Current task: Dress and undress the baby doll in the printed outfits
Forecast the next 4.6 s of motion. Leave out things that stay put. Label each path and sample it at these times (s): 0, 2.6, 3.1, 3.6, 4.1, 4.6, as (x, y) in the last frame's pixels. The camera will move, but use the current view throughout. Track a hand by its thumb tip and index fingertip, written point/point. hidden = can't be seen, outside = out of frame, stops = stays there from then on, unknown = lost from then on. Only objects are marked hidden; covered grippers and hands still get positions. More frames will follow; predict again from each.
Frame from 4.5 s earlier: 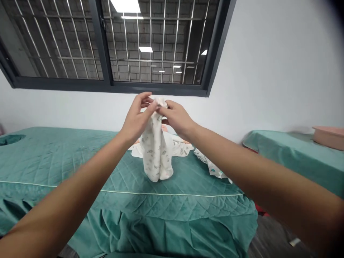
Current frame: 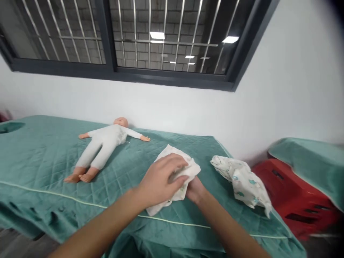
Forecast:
teal-print baby shirt: (232, 171) (232, 171) (232, 171) (232, 171) (214, 161) (178, 151)
teal-print baby pants: (250, 188) (250, 188) (250, 188) (250, 188) (227, 169) (186, 168)
right hand: (179, 161)/(170, 158) outside unknown

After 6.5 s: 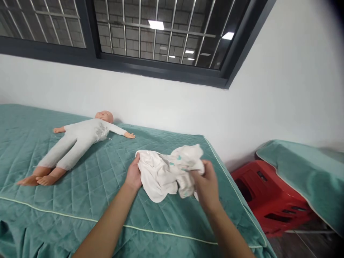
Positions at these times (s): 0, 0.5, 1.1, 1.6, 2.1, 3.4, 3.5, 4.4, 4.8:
teal-print baby shirt: (159, 174) (167, 175) (171, 175) (157, 172) (168, 168) (158, 186) (158, 183) (162, 161) (161, 162)
teal-print baby pants: (189, 163) (214, 166) (221, 172) stops
left hand: (144, 152)/(154, 152) (143, 153)/(153, 151) (151, 154)/(155, 154) (147, 147)/(146, 146) (103, 143)/(112, 137) (150, 166)/(146, 155) (151, 162)/(147, 151) (155, 144)/(149, 136) (154, 145)/(150, 137)
right hand: (192, 168)/(195, 164) (217, 171)/(217, 164) (204, 170)/(202, 160) (184, 147)/(176, 146) (214, 151)/(203, 148) (162, 168)/(168, 158) (163, 165)/(170, 154) (171, 146)/(173, 140) (168, 148)/(167, 146)

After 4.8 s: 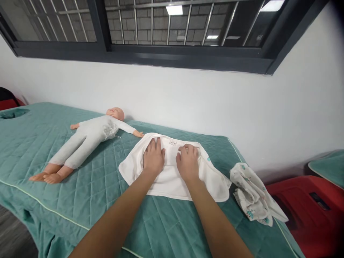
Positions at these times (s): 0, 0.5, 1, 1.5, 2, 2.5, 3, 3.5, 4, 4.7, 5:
left hand: (164, 148)/(159, 138) (163, 149)/(160, 138) (162, 145)/(158, 135) (163, 146)/(158, 137) (161, 146)/(156, 137) (161, 147)/(154, 141) (166, 157)/(163, 149) (168, 150)/(168, 143) (167, 150)/(163, 143) (161, 182)/(158, 168) (130, 179)/(126, 165)
right hand: (180, 153)/(179, 150) (174, 155)/(182, 144) (175, 155)/(182, 142) (178, 154)/(183, 144) (179, 154)/(183, 145) (178, 154)/(182, 147) (173, 158)/(172, 151) (170, 150)/(175, 144) (169, 150)/(174, 144) (163, 189)/(168, 174) (157, 207)/(163, 185)

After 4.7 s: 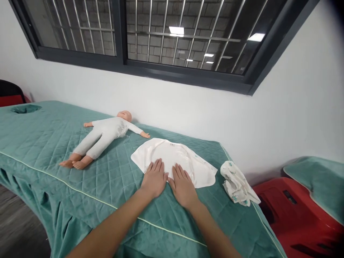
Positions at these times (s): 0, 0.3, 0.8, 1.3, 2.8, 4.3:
left hand: (167, 172)/(164, 162) (143, 169)/(139, 158) (135, 151)/(134, 154) (156, 157)/(158, 153) (148, 144)/(149, 141) (144, 157)/(141, 154)
right hand: (169, 178)/(172, 167) (165, 190)/(169, 175) (161, 142)/(161, 141) (162, 144)/(167, 139) (170, 149)/(171, 145) (165, 145)/(160, 140)

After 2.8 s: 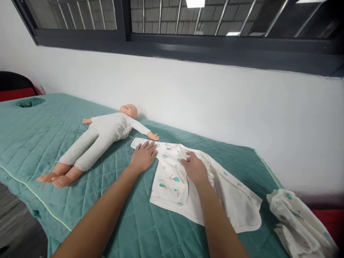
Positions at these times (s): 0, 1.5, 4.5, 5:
teal-print baby shirt: (193, 183) (191, 183) (178, 178) (181, 179)
left hand: (155, 151)/(157, 145) (147, 177)/(143, 170) unknown
right hand: (185, 159)/(186, 153) (178, 155)/(172, 147) (246, 181)/(246, 182) (225, 166)/(222, 161)

